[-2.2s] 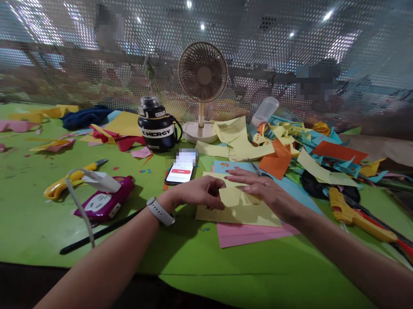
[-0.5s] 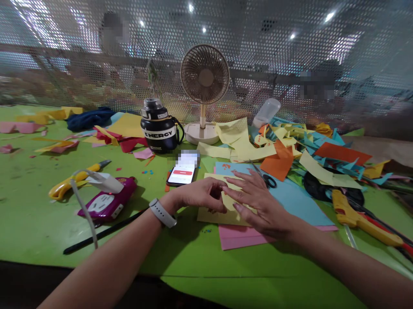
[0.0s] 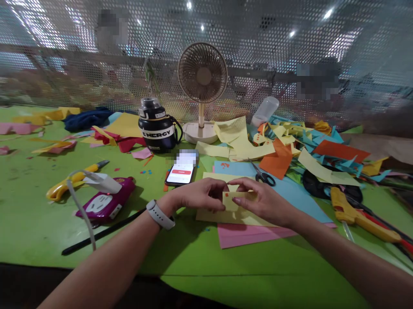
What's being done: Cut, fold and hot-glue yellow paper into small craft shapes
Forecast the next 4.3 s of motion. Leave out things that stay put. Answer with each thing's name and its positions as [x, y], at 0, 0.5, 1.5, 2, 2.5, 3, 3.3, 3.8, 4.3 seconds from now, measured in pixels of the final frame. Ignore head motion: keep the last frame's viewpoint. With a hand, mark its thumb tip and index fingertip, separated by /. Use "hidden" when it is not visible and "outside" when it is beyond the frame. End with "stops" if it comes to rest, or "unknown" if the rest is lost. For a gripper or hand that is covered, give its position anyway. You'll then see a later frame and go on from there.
small yellow paper cutout: [232, 201] [234, 199] [235, 200] [236, 203] [237, 204] [236, 207] stops
left hand: [225, 208]/[226, 203] [231, 194]/[228, 200] [228, 191]/[226, 199] [235, 194]/[229, 202] [235, 194]/[228, 206] [235, 197]/[225, 211] [235, 198]/[224, 212] [236, 199]/[226, 212] [237, 201]/[227, 214]
right hand: [235, 199]/[228, 186] [238, 196]/[229, 183] [238, 195]/[230, 183] [237, 197]/[231, 184] [235, 198]/[232, 186] [237, 201]/[232, 200] [238, 201]/[233, 201] stops

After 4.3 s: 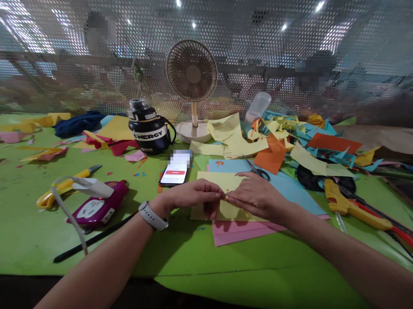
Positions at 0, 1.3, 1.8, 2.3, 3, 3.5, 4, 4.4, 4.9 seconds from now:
small yellow paper cutout: [229, 207] [233, 210] [233, 211] [233, 210] [234, 210] [235, 209] [234, 207] [232, 181] [237, 181]
left hand: [229, 198]/[220, 212] [228, 205]/[225, 216] [229, 212]/[224, 218] [230, 203]/[227, 216] [230, 204]/[228, 217] [229, 211]/[226, 216] [234, 203]/[221, 211] [217, 165]/[220, 179] [224, 179]/[219, 180]
right hand: [230, 200]/[228, 201] [228, 198]/[226, 201] [227, 199]/[226, 202] [228, 198]/[226, 201] [228, 196]/[228, 200] [228, 196]/[227, 200] [228, 196]/[225, 198] [239, 174]/[235, 173] [270, 153]/[264, 148]

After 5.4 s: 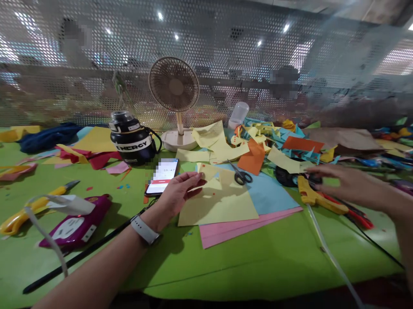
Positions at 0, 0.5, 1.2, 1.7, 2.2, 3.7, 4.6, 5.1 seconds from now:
yellow hot glue gun: [311, 194] [314, 192] [229, 175] [231, 179] [230, 180] [230, 191] stops
right hand: [314, 184]/[304, 173] [321, 199]/[317, 190] [223, 185]/[225, 184] [223, 189]/[224, 187] [225, 189]/[225, 185] [234, 192]/[233, 190] stops

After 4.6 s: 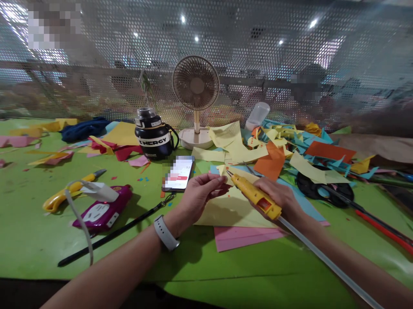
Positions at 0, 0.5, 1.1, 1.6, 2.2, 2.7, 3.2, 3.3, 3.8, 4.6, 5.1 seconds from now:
small yellow paper cutout: [226, 173] [227, 173] [235, 175] [233, 172] [227, 164] [222, 163] [223, 165] [222, 164] [239, 177] [234, 180] [235, 180]
yellow hot glue gun: [256, 197] [256, 197] [278, 184] [327, 204] [323, 208] stops
left hand: [225, 178]/[223, 180] [225, 177]/[223, 180] [224, 176]/[221, 178] [222, 175]/[217, 175] [217, 172]/[212, 172] [214, 171]/[209, 171] [213, 170]/[209, 171] [213, 170]/[209, 171] [232, 179]/[227, 182] [239, 184]/[235, 188] [239, 185]/[235, 188]
right hand: [251, 196]/[252, 194] [252, 196]/[251, 194] [264, 186]/[270, 185] [320, 210]/[327, 207] [339, 219]/[325, 205] [233, 224]/[229, 190] [238, 192]/[228, 184] [251, 177]/[234, 179] [263, 175]/[247, 164] [243, 198]/[233, 176] [245, 195]/[236, 174]

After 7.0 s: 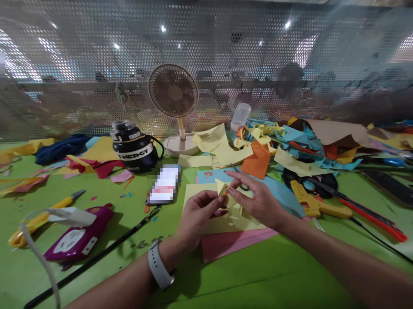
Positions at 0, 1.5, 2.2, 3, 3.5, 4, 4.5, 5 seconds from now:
small yellow paper cutout: [225, 191] [226, 192] [223, 192] [216, 179] [217, 188] [217, 186] [214, 184] [211, 184]
yellow hot glue gun: [309, 203] [309, 203] [309, 203] [309, 203] [309, 205] [293, 180] [244, 192] [241, 198]
left hand: [228, 198]/[223, 200] [215, 189]/[217, 185] [218, 193]/[207, 175] [203, 180]/[198, 171] [206, 183]/[203, 176] [204, 183]/[200, 176] [204, 182]/[201, 175] [207, 182]/[203, 177]
right hand: [231, 190]/[224, 172] [233, 184]/[226, 170] [232, 177]/[223, 173] [270, 153]/[268, 171] [336, 219]/[312, 199] [279, 188]/[274, 179] [236, 203]/[234, 204] [234, 204]/[243, 209]

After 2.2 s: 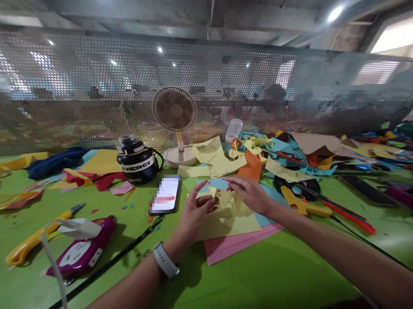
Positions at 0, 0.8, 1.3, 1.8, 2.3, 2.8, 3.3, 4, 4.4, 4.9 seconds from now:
small yellow paper cutout: [223, 197] [216, 186] [217, 194] [217, 192] [215, 191] [212, 190] [213, 190] [212, 190] [212, 190] [214, 186]
yellow hot glue gun: [297, 203] [297, 203] [297, 207] [280, 184] [240, 196] [238, 201] [238, 206] [236, 210] [239, 208] [287, 196]
left hand: [219, 198]/[207, 183] [205, 187]/[200, 180] [208, 190]/[204, 184] [206, 190]/[201, 184] [206, 189]/[202, 183] [208, 189]/[205, 185] [208, 189]/[205, 185] [208, 191]/[205, 186] [208, 190]/[206, 186] [200, 184]/[195, 178]
right hand: [230, 184]/[222, 180] [260, 162]/[261, 177] [320, 218]/[299, 201] [270, 192]/[266, 185] [235, 206]/[233, 208] [233, 208]/[241, 211] [237, 210]/[236, 206] [239, 210]/[236, 207] [240, 208]/[238, 205] [283, 201]/[287, 197]

